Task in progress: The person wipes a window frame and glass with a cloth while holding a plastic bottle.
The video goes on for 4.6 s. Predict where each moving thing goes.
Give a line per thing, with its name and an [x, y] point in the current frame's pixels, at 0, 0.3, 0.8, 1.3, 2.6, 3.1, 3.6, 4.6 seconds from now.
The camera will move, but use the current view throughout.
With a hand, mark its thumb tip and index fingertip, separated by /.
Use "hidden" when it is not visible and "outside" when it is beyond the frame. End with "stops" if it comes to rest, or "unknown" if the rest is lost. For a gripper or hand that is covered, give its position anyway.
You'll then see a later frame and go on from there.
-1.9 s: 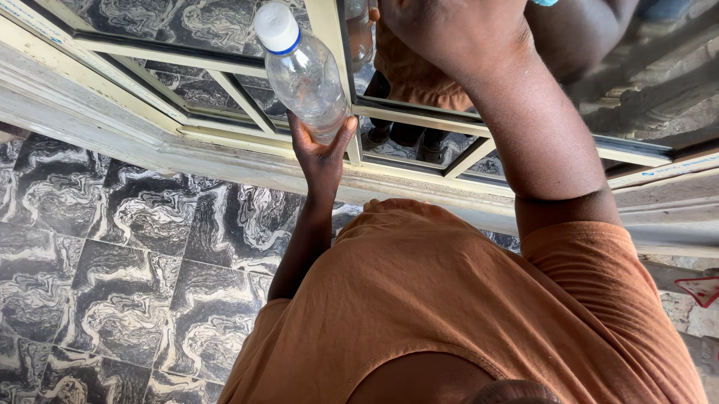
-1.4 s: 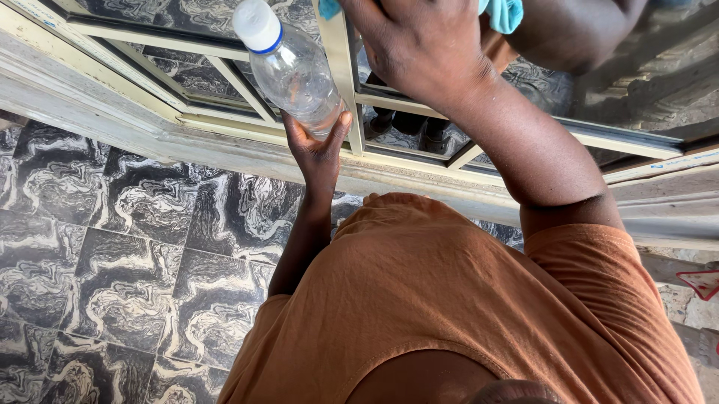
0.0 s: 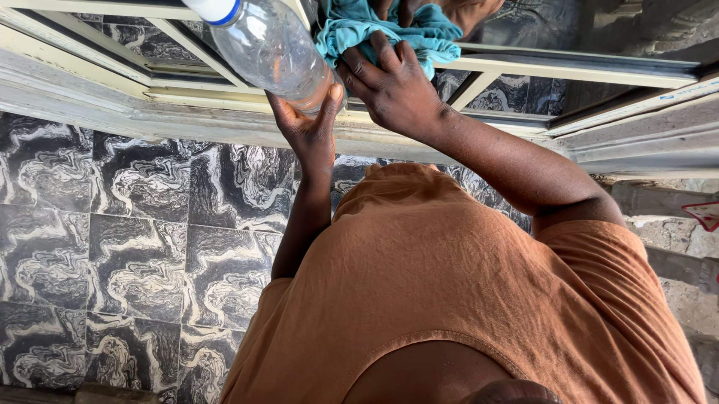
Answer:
clear plastic bottle with white cap: [273, 50] [319, 46] [404, 32] [450, 32] [446, 37] [444, 27] [452, 25] [432, 42]
turquoise cloth: [388, 34] [437, 38] [548, 37] [660, 64] hidden [670, 71] [608, 63] [669, 109]
left hand: [336, 90]/[277, 63] [374, 90]/[320, 56] [445, 89]/[403, 42] [482, 91]/[445, 37] [477, 95]/[439, 42] [479, 89]/[443, 34] [483, 92]/[447, 36] [467, 99]/[429, 47]
right hand: [362, 87]/[344, 65] [428, 76]/[413, 55] [568, 64]/[565, 32] [675, 87]/[700, 39] unknown

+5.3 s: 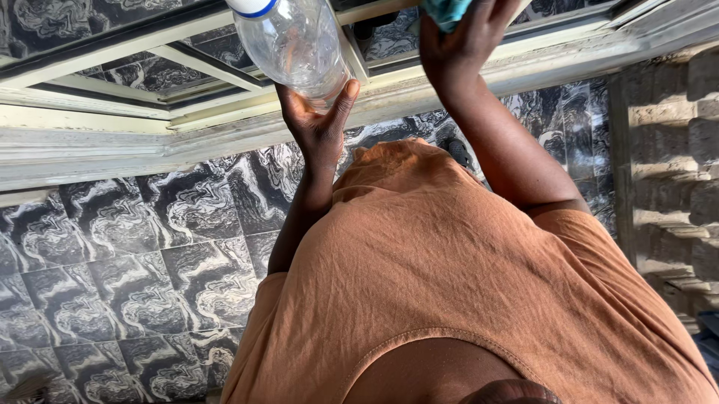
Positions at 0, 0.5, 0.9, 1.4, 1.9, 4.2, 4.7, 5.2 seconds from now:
clear plastic bottle with white cap: [294, 47] [274, 51] [324, 62] [397, 93] [403, 109] [428, 90] [423, 92] [410, 101]
turquoise cloth: [447, 12] [341, 38] [455, 29] [493, 38] [512, 48] [514, 36] [504, 56] [498, 69]
left hand: [354, 89]/[296, 54] [334, 98]/[278, 58] [374, 108]/[345, 75] [435, 119]/[412, 94] [442, 130]/[419, 104] [453, 123]/[434, 93] [450, 121]/[429, 96] [441, 130]/[414, 106]
right hand: [441, 5]/outside [362, 49]/[342, 8] [454, 29]/[465, 11] [469, 59]/[488, 36] [500, 60]/[532, 44] [518, 29]/[524, 27] unknown

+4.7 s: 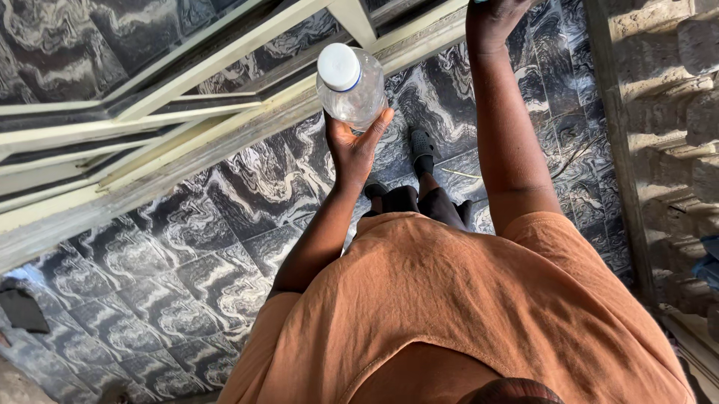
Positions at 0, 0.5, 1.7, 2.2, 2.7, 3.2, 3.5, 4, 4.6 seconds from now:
clear plastic bottle with white cap: [351, 88] [342, 98] [245, 136] [222, 146] [228, 135] [224, 127] [225, 131] [195, 135] [116, 167]
turquoise cloth: [445, 5] [448, 14] [356, 45] [249, 94] [323, 53] outside [277, 33] [274, 66] [169, 79]
left hand: [389, 114]/[359, 89] [384, 122]/[349, 101] [293, 150]/[255, 139] [272, 157]/[237, 148] [274, 150]/[236, 139] [269, 142]/[230, 132] [272, 144]/[232, 137] [243, 142]/[212, 140] [165, 156]/[142, 164]

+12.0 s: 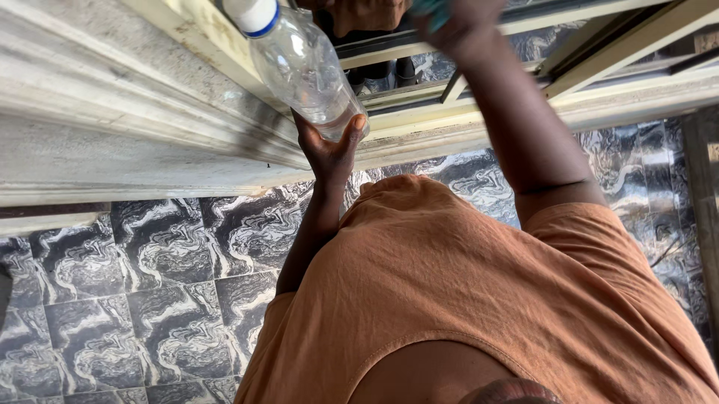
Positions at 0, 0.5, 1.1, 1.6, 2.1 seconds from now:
clear plastic bottle with white cap: [301, 72] [322, 52] [326, 48] [342, 46] outside
turquoise cloth: hidden hidden [448, 16] [518, 7] [592, 2]
left hand: [361, 118]/[304, 84] [383, 108]/[331, 71] [391, 103]/[341, 68] [406, 99]/[353, 64] [445, 58]/[394, 14]

